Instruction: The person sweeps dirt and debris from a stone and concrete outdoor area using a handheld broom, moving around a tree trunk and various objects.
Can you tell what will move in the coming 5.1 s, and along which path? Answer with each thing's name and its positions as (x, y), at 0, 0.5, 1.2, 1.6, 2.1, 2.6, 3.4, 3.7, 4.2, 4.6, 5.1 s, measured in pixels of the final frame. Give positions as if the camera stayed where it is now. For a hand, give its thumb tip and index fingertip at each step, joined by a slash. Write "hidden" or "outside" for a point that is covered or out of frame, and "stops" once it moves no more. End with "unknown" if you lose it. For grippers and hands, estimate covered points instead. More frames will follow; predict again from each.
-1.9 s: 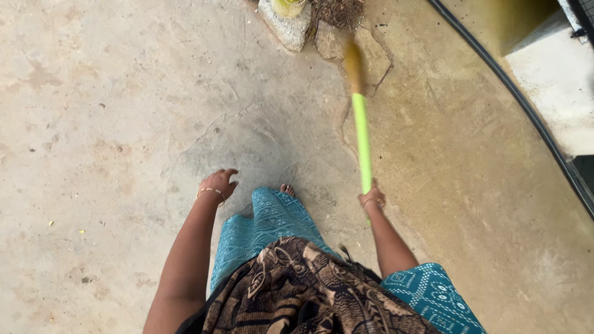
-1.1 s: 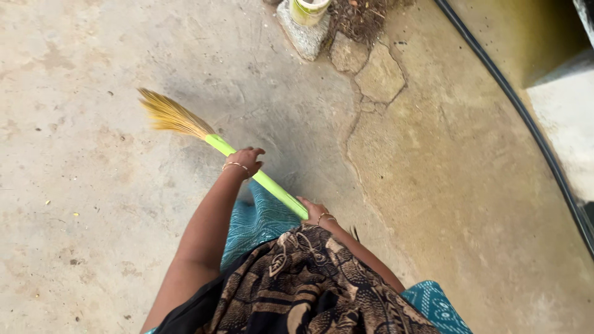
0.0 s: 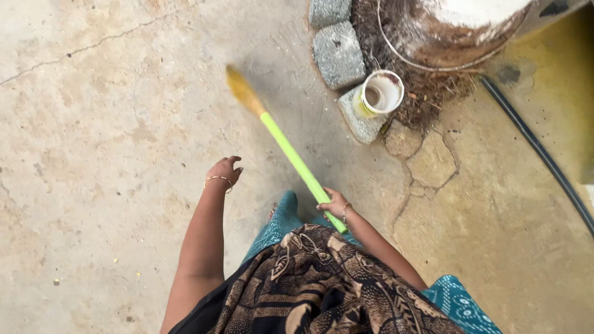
grass broom with lime green handle: (287, 148) (305, 74) outside outside outside outside outside outside outside outside outside
left hand: (242, 171)/(240, 160) (212, 80)/(209, 72) outside outside outside outside outside outside outside outside outside
right hand: (319, 207)/(323, 187) (307, 117)/(311, 115) outside outside outside outside outside outside outside outside outside

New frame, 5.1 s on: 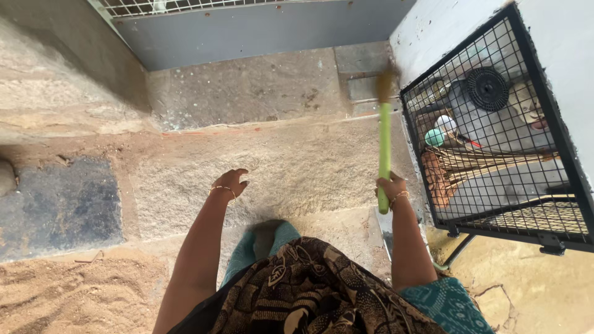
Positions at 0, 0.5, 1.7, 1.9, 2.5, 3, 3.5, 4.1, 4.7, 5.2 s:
grass broom with lime green handle: (385, 139) (366, 143) (178, 291) (232, 279) (352, 298) outside outside (211, 295) (364, 244) (384, 228)
left hand: (248, 183)/(246, 172) (258, 188)/(257, 177) (200, 312)/(201, 295) (191, 325)/(190, 308) (204, 322)/(205, 304) outside/(191, 316) outside/(206, 322) (198, 333)/(198, 317) (229, 298)/(230, 284) (225, 294)/(227, 280)
right hand: (377, 183)/(385, 172) (358, 183)/(361, 176) (226, 331)/(223, 301) (268, 328)/(269, 302) outside/(358, 323) outside outside outside/(255, 318) (362, 287)/(363, 281) (376, 262)/(377, 258)

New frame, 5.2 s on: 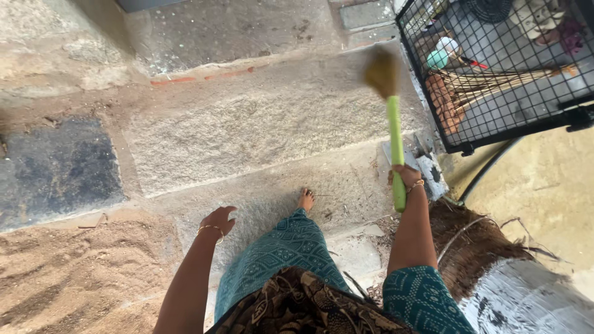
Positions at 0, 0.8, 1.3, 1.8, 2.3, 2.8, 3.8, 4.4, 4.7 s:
grass broom with lime green handle: (395, 128) (314, 162) (236, 227) (380, 209) (400, 239) (374, 256) (288, 300) (426, 320) (380, 328)
left hand: (235, 220)/(235, 208) (228, 228)/(227, 216) (214, 263)/(211, 249) (255, 266)/(256, 250) (275, 287)/(274, 272) (284, 302)/(282, 287) outside/(259, 332) outside outside
right hand: (390, 164)/(390, 164) (322, 207)/(330, 194) (282, 275)/(280, 249) (381, 257)/(384, 251) (412, 294)/(417, 281) (377, 314)/(388, 292) outside/(330, 322) outside outside

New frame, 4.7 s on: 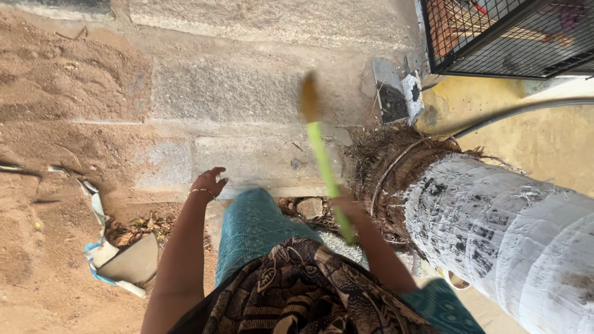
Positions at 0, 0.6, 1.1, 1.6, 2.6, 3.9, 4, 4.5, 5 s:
grass broom with lime green handle: (322, 158) (336, 172) (283, 215) (279, 216) (176, 157) (183, 204) (177, 208) (317, 265) (296, 287)
left hand: (227, 180)/(224, 169) (260, 208)/(259, 194) (236, 255)/(237, 241) (219, 271)/(219, 256) (211, 218)/(200, 208) (191, 236)/(184, 225) (185, 240)/(179, 228) (243, 248)/(238, 234) (253, 282)/(250, 267)
right hand: (328, 202)/(333, 190) (351, 220)/(352, 210) (291, 255)/(294, 234) (297, 260)/(300, 239) (207, 184)/(202, 167) (216, 241)/(216, 217) (216, 246)/(214, 223) (319, 316)/(330, 296) (300, 333)/(304, 311)

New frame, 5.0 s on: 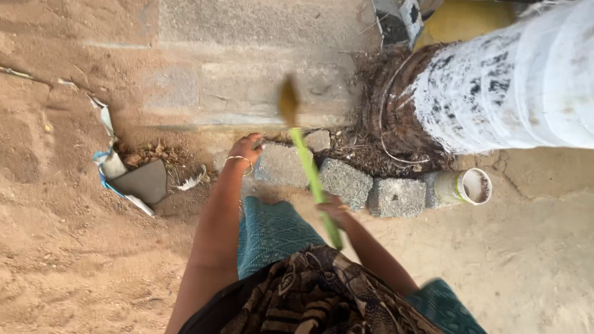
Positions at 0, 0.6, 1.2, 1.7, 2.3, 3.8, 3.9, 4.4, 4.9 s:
grass broom with lime green handle: (307, 162) (335, 165) (302, 154) (361, 146) (217, 147) (238, 137) (261, 158) (201, 183) (219, 171)
left hand: (264, 147)/(260, 134) (263, 188)/(257, 175) (278, 171)/(275, 158) (265, 168)/(261, 155) (202, 179)/(194, 170) (193, 179)/(186, 169) (192, 182)/(185, 172) (192, 202)/(183, 193) (209, 183)/(203, 170)
right hand: (315, 206)/(317, 192) (350, 202)/(349, 192) (321, 194)/(324, 178) (363, 176)/(368, 171) (232, 188)/(234, 169) (281, 179)/(277, 154) (295, 197)/(287, 169) (239, 233)/(232, 202) (268, 226)/(260, 193)

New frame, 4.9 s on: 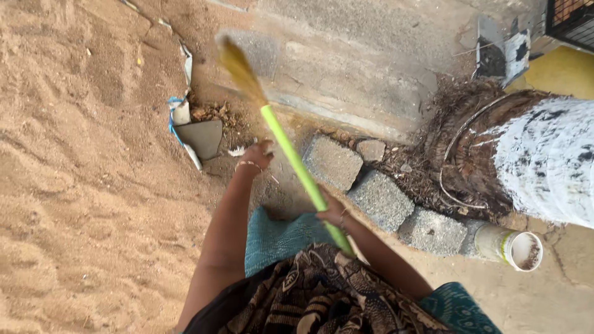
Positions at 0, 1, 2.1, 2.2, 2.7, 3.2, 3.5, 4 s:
grass broom with lime green handle: (287, 148) (323, 155) (329, 152) (352, 159) (408, 174) (340, 189) (411, 236) (389, 223)
left hand: (274, 156)/(270, 142) (281, 146)/(278, 133) (309, 156)/(310, 144) (309, 156)/(310, 144) (311, 163)/(312, 150) (324, 174)/(324, 161) (343, 197)/(346, 184) (362, 210)/(364, 196)
right hand: (316, 217)/(318, 182) (339, 217)/(345, 188) (341, 209)/(347, 190) (359, 216)/(365, 201) (396, 234)/(402, 222) (354, 253)/(360, 232) (407, 289)/(417, 273) (397, 288)/(404, 264)

